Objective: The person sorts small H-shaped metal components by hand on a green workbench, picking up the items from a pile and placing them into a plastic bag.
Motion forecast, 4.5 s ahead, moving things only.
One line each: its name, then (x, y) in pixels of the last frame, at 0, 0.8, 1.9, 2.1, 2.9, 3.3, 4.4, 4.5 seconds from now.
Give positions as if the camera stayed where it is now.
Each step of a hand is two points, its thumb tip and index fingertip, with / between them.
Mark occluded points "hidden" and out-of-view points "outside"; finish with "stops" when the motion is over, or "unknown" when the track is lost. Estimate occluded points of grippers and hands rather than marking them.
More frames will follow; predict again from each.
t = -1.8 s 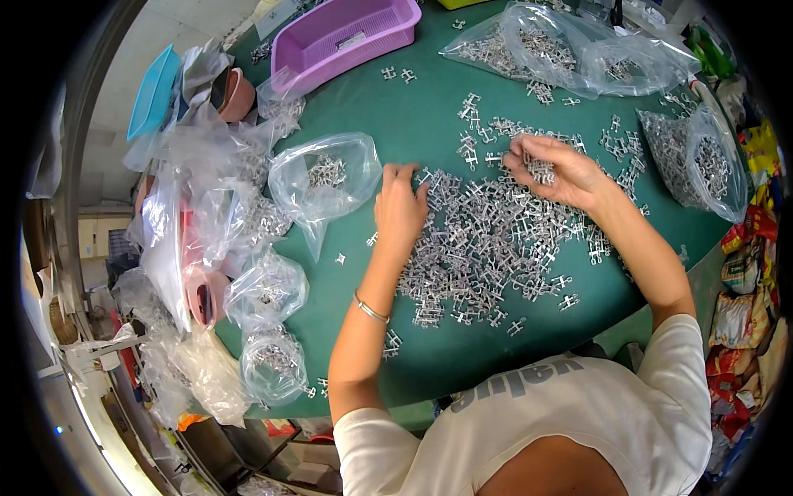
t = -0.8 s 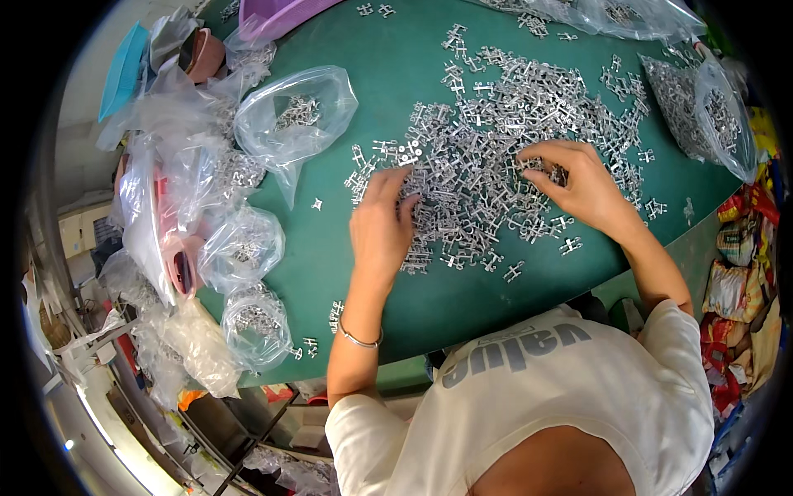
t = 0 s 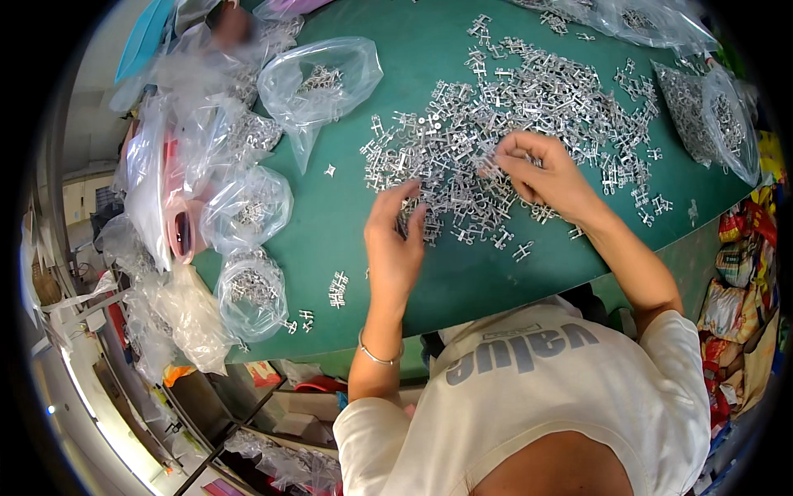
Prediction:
handful of H-shaped metal components: (527, 159) hidden hidden hidden (501, 193) (489, 160) (451, 75) (455, 78)
handful of H-shaped metal components: hidden hidden hidden hidden (385, 252) (412, 242) (394, 247) (387, 236)
left hand: (416, 206)/(413, 182) (405, 213)/(399, 202) (447, 212)/(448, 193) (449, 203)/(444, 193) (407, 234)/(404, 236) (425, 237)/(412, 229) (404, 232)/(401, 221) (391, 224)/(393, 211)
right hand: (503, 159)/(503, 164) (509, 218)/(513, 209) (503, 225)/(507, 211) (500, 223)/(503, 209) (477, 203)/(467, 187) (448, 229)/(448, 220) (430, 86)/(421, 66) (409, 70)/(403, 53)

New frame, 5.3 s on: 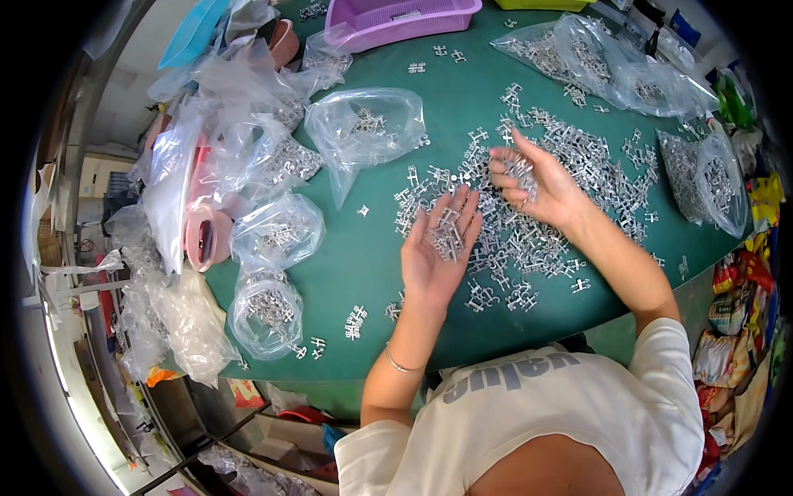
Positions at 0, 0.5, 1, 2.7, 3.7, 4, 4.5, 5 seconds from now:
handful of H-shaped metal components: (520, 176) (510, 244) (517, 255) (480, 287) (555, 253) (600, 223) (651, 127) hidden
handful of H-shaped metal components: (446, 234) (494, 253) hidden hidden hidden hidden hidden hidden
left hand: (420, 210)/(447, 194) (455, 237)/(482, 200) (485, 235)/(496, 203) (453, 263)/(474, 255) (562, 270)/(556, 224) (468, 267)/(471, 249) (430, 303)/(436, 293) (441, 306)/(443, 293)
right hand: (514, 131)/(493, 155) (540, 209)/(520, 202) (520, 237)/(534, 204) (535, 215)/(532, 206) (549, 218)/(530, 207) (604, 193)/(586, 179) (657, 109)/(650, 101) (668, 67)/(660, 64)

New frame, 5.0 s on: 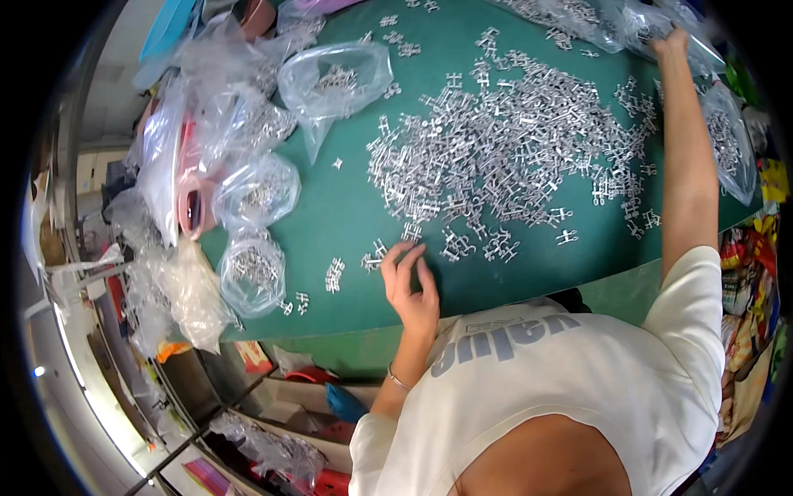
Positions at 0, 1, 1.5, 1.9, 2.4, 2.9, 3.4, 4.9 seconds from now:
handful of H-shaped metal components: hidden (496, 221) (510, 178) (500, 185) (486, 193) (474, 225) (453, 220) (486, 238)
small cluster of metal components: hidden hidden (428, 210) (416, 217) (410, 209) (433, 221) (441, 228) (422, 261)
left hand: (416, 258)/(417, 244) (447, 269)/(428, 246) (431, 217)/(424, 205) (408, 220)/(407, 205) (403, 216)/(401, 204) (415, 218)/(427, 208) (436, 226)/(438, 213) (440, 249)/(437, 234)
right hand: (663, 18)/(654, 16) (501, 218)/(484, 204) (495, 186)/(502, 174) (453, 191)/(449, 175) (462, 199)/(465, 191) (454, 226)/(448, 212) (453, 221)/(457, 229) (466, 239)/(461, 225)

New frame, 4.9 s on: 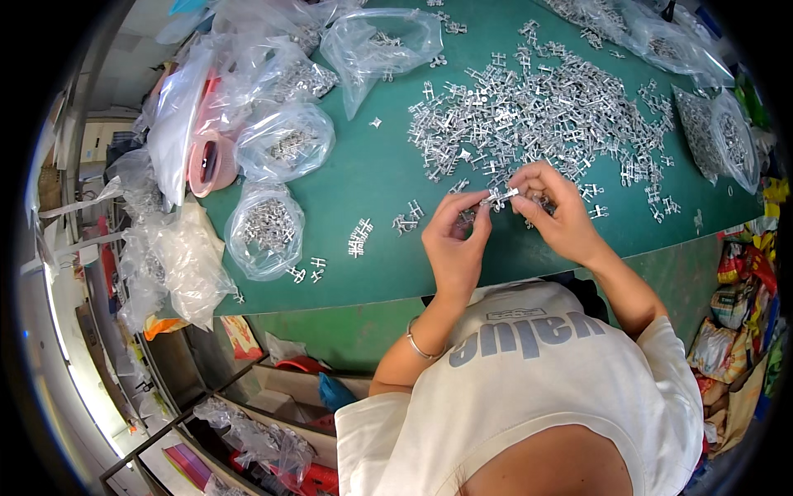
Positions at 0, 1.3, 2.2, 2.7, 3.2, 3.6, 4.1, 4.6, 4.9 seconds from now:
handful of H-shaped metal components: (535, 198) (515, 179) (504, 163) (505, 194) (530, 168) (547, 149) (529, 173) (517, 199) (516, 181)
small cluster of metal components: (466, 219) (476, 205) (460, 201) (459, 194) (458, 187) (458, 189) (481, 192) (474, 198) (470, 201)
left hand: (485, 208)/(483, 193) (480, 211)/(484, 193) (464, 206)/(470, 197) (492, 197)/(490, 171) (455, 185)/(457, 158) (458, 194)/(456, 158) (478, 194)/(481, 173) (488, 199)/(492, 186) (455, 181)/(470, 169)
right hand: (515, 198)/(512, 183) (528, 189)/(506, 157) (487, 166)/(489, 161) (506, 171)/(490, 174) (501, 153)/(503, 143) (525, 150)/(520, 137) (509, 180)/(503, 170) (507, 179)/(498, 180) (517, 161)/(507, 167)

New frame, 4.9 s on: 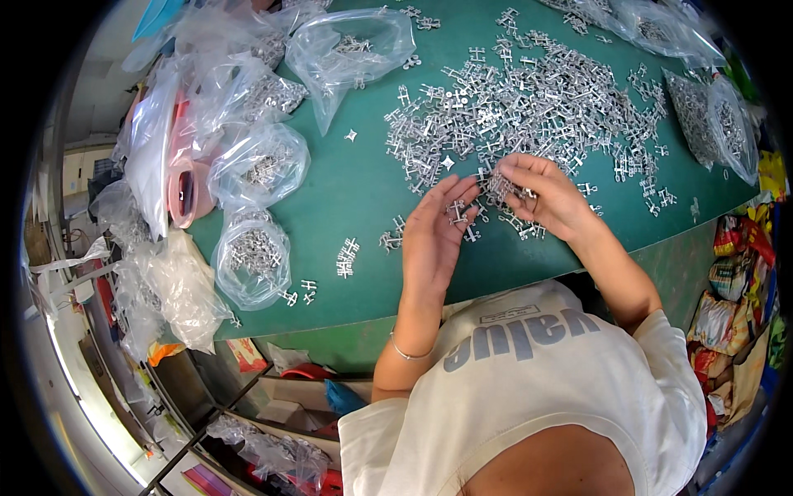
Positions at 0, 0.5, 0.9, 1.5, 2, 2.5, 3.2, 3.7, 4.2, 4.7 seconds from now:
handful of H-shaped metal components: (506, 188) (502, 191) (500, 215) (473, 110) hidden hidden hidden (469, 123) (447, 172) (457, 155)
small bunch of metal components: hidden hidden hidden (410, 129) (370, 173) (359, 149) (376, 173) (388, 190) (362, 187) (371, 184)
left hand: (440, 193)/(455, 176) (496, 216)/(471, 163) (472, 193)/(472, 170) (423, 150)/(403, 118) (388, 173)/(370, 162) (381, 150)/(355, 138) (412, 190)/(397, 172) (403, 188)/(399, 180) (385, 177)/(369, 162) (384, 176)/(379, 173)
right hand: (505, 168)/(495, 173) (506, 165)/(496, 165) (502, 178)/(485, 186) (456, 123)/(451, 110) (514, 150)/(516, 149) (454, 146)/(454, 140) (451, 143)/(451, 129) (446, 101)/(440, 121) (428, 138)/(420, 163) (411, 145)/(406, 131)

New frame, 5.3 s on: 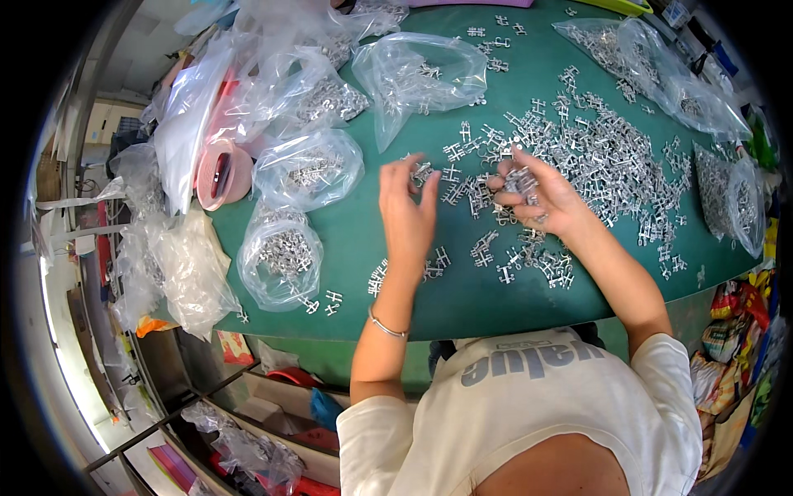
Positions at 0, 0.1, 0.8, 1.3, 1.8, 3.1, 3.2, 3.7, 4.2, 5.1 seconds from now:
handful of H-shaped metal components: (522, 185) (531, 178) (541, 182) (519, 175) (523, 183) (551, 195) (546, 198) (491, 210) (500, 205) (526, 216)
small bunch of metal components: (419, 176) (417, 174) (391, 187) (390, 209) (409, 202) (409, 210) (403, 211) (410, 211) (448, 212) (466, 226)
left hand: (433, 178)/(423, 159) (421, 180)/(408, 156) (411, 188)/(393, 177) (407, 197)/(395, 185) (418, 198)/(407, 189) (416, 208)/(415, 206) (413, 208)/(410, 207) (415, 202)/(419, 205) (448, 217)/(452, 211) (460, 227)/(472, 221)
right hand: (512, 146)/(504, 171) (522, 143)/(517, 164) (517, 185)/(516, 194) (491, 182)/(497, 190) (498, 187)/(496, 194) (524, 198)/(522, 203) (520, 202)/(518, 208) (472, 226)/(468, 205) (472, 213)/(474, 216) (499, 232)/(500, 234)

